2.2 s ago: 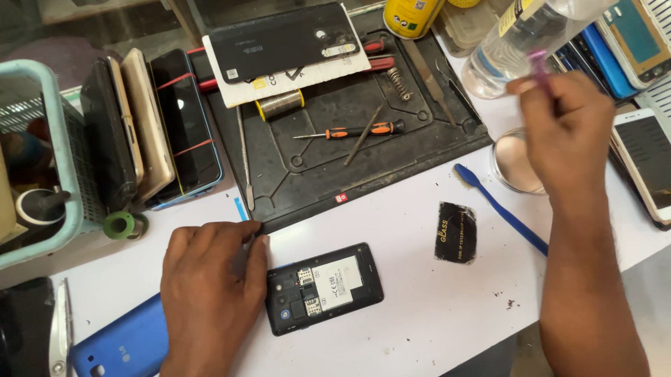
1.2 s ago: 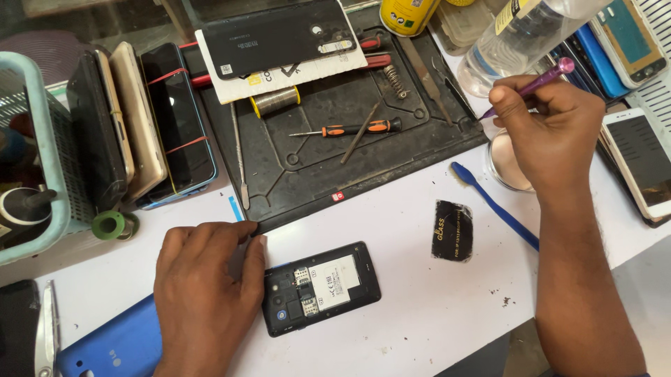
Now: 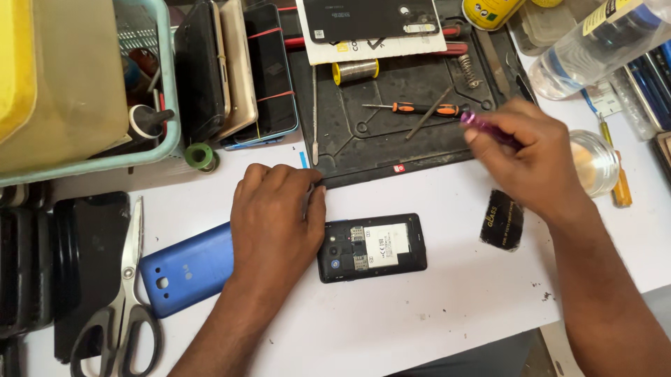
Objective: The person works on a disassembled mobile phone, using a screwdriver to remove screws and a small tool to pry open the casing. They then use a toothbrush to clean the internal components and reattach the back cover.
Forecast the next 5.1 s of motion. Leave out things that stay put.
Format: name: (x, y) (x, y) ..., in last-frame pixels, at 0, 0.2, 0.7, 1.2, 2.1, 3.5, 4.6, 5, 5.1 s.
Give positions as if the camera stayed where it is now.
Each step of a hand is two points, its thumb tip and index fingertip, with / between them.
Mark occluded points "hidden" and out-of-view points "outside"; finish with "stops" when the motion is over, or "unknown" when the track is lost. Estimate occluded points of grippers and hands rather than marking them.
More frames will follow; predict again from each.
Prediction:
purple precision screwdriver: (496, 132) (557, 100) (454, 180) (445, 182) (445, 179) (444, 180) (486, 172) (510, 164) (504, 169)
right hand: (475, 131)/(476, 127) (523, 108)/(515, 113) (447, 184)/(428, 167) (436, 184)/(424, 164) (437, 182)/(425, 163) (433, 186)/(426, 165) (469, 161)/(456, 153) (501, 151)/(499, 159) (489, 158)/(490, 164)

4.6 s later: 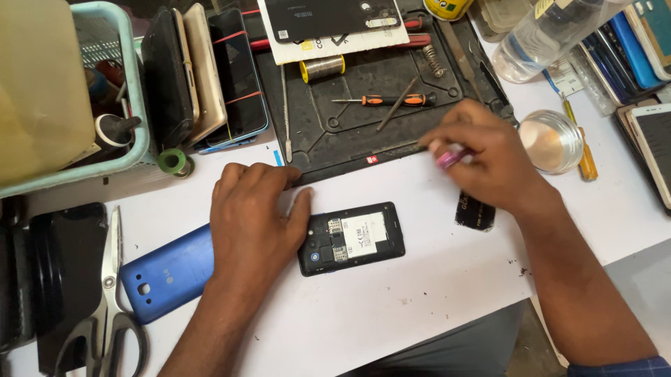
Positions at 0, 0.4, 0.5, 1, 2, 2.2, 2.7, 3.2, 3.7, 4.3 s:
purple precision screwdriver: (457, 156) (480, 147) (474, 152) (455, 155) (472, 154) (497, 150) (406, 177) (426, 164) (492, 110) (507, 101)
left hand: (305, 193)/(296, 177) (304, 181)/(300, 170) (304, 180)/(302, 171) (304, 178)/(303, 171) (303, 180)/(300, 171) (303, 180)/(300, 171) (302, 182)/(299, 172) stops
right hand: (440, 147)/(428, 140) (470, 135)/(470, 143) (459, 143)/(462, 149) (439, 156)/(439, 153) (463, 139)/(458, 155) (484, 122)/(469, 153) (405, 178)/(408, 168) (408, 173)/(413, 166) (472, 124)/(480, 114) (514, 113)/(511, 103)

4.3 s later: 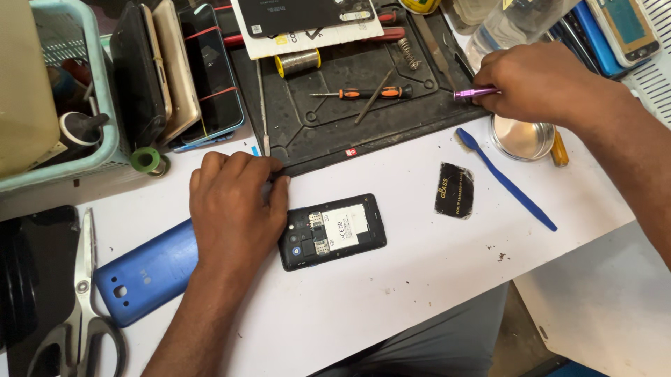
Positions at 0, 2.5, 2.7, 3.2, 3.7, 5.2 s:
purple precision screwdriver: (482, 91) hidden (620, 7) (381, 81) (478, 20) (343, 82)
left hand: (283, 179)/(277, 169) (269, 181)/(261, 169) (276, 173)/(272, 162) (268, 153)/(267, 147) (272, 151)/(271, 147) (263, 149)/(262, 139)
right hand: (489, 103)/(486, 93) outside (578, 1)/(570, 23) (383, 87)/(370, 68) (452, 26)/(465, 17) (339, 92)/(336, 84)

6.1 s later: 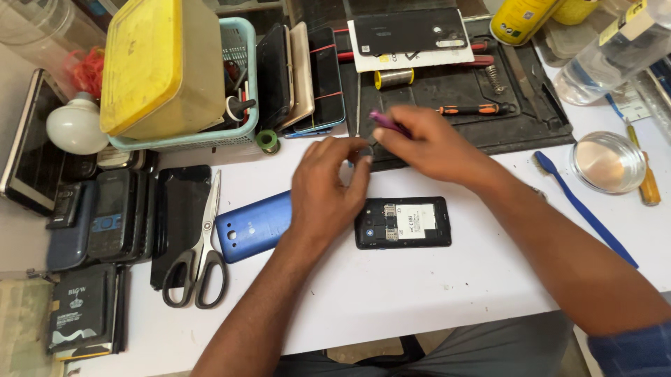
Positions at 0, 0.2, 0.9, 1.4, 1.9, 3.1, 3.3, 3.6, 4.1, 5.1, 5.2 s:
purple precision screwdriver: (392, 126) (405, 145) (428, 146) (418, 168) (473, 125) (493, 181) (496, 201) (497, 211) (483, 196) (467, 175) (463, 172)
left hand: (365, 160)/(364, 145) (385, 170)/(387, 154) (374, 168)/(381, 167) (379, 170)/(387, 170) (370, 182)/(374, 161) (388, 241)/(377, 190) (384, 245)/(371, 199) (384, 249)/(378, 199) (385, 244)/(380, 185) (408, 199)/(411, 184) (408, 200)/(411, 184)
right hand: (375, 136)/(390, 141) (395, 155)/(396, 171) (401, 164)/(397, 156) (396, 172)/(394, 166) (446, 128)/(456, 143) (473, 187)/(481, 188) (479, 206)/(482, 204) (478, 215)/(478, 210) (464, 201)/(461, 190) (444, 186)/(444, 177) (440, 181)/(441, 174)

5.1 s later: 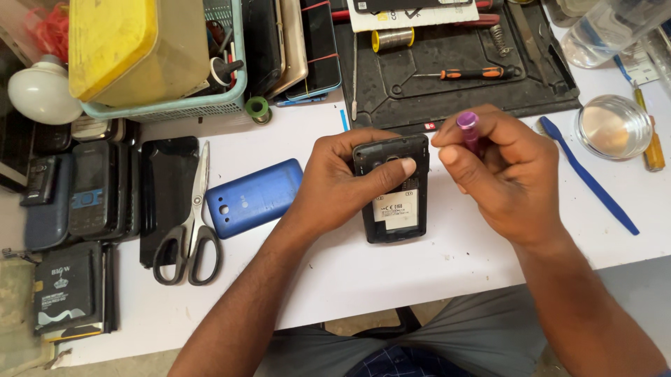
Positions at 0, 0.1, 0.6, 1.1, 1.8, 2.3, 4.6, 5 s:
purple precision screwdriver: (473, 140) (469, 136) (462, 147) (468, 135) (466, 133) (486, 142) hidden (477, 106)
black phone with exposed back: (394, 190) (394, 189) (395, 189) (398, 197) (412, 205) (421, 179) stops
left hand: (410, 167)/(412, 152) (410, 168)/(412, 153) (415, 177)/(414, 155) (416, 178)/(416, 162) (415, 188)/(416, 168) (400, 162)/(392, 134) (405, 168)/(378, 146) (368, 139)/(381, 116)
right hand: (448, 153)/(448, 143) (444, 148)/(445, 140) (436, 152)/(442, 143) (440, 156)/(442, 143) (443, 155)/(441, 144) (467, 149)/(460, 145) (476, 139)/(471, 137) (479, 99)/(461, 101)

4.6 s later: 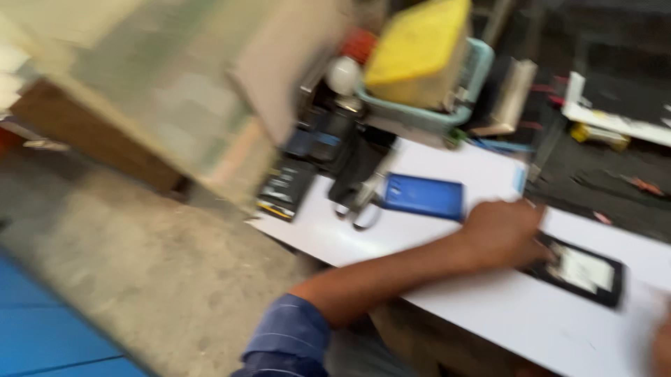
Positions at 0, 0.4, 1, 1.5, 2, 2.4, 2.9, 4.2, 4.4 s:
purple precision screwdriver: hidden outside (591, 231) (589, 232) (576, 216) (576, 221) (562, 234) hidden hidden
left hand: (550, 258)/(530, 226) (529, 213)/(552, 201) (515, 238)/(542, 219) (517, 239)/(542, 221) (552, 241)/(551, 231) (535, 271)/(536, 232) (530, 275)/(527, 241) (539, 282)/(510, 253) (538, 281)/(509, 253)
right hand: (651, 276)/(644, 272) outside/(659, 223) (578, 225)/(576, 229) (574, 226)/(574, 229) (548, 225)/(578, 214) (583, 230)/(586, 218) (585, 239)/(608, 240) (578, 251)/(584, 250) (585, 249)/(595, 249)

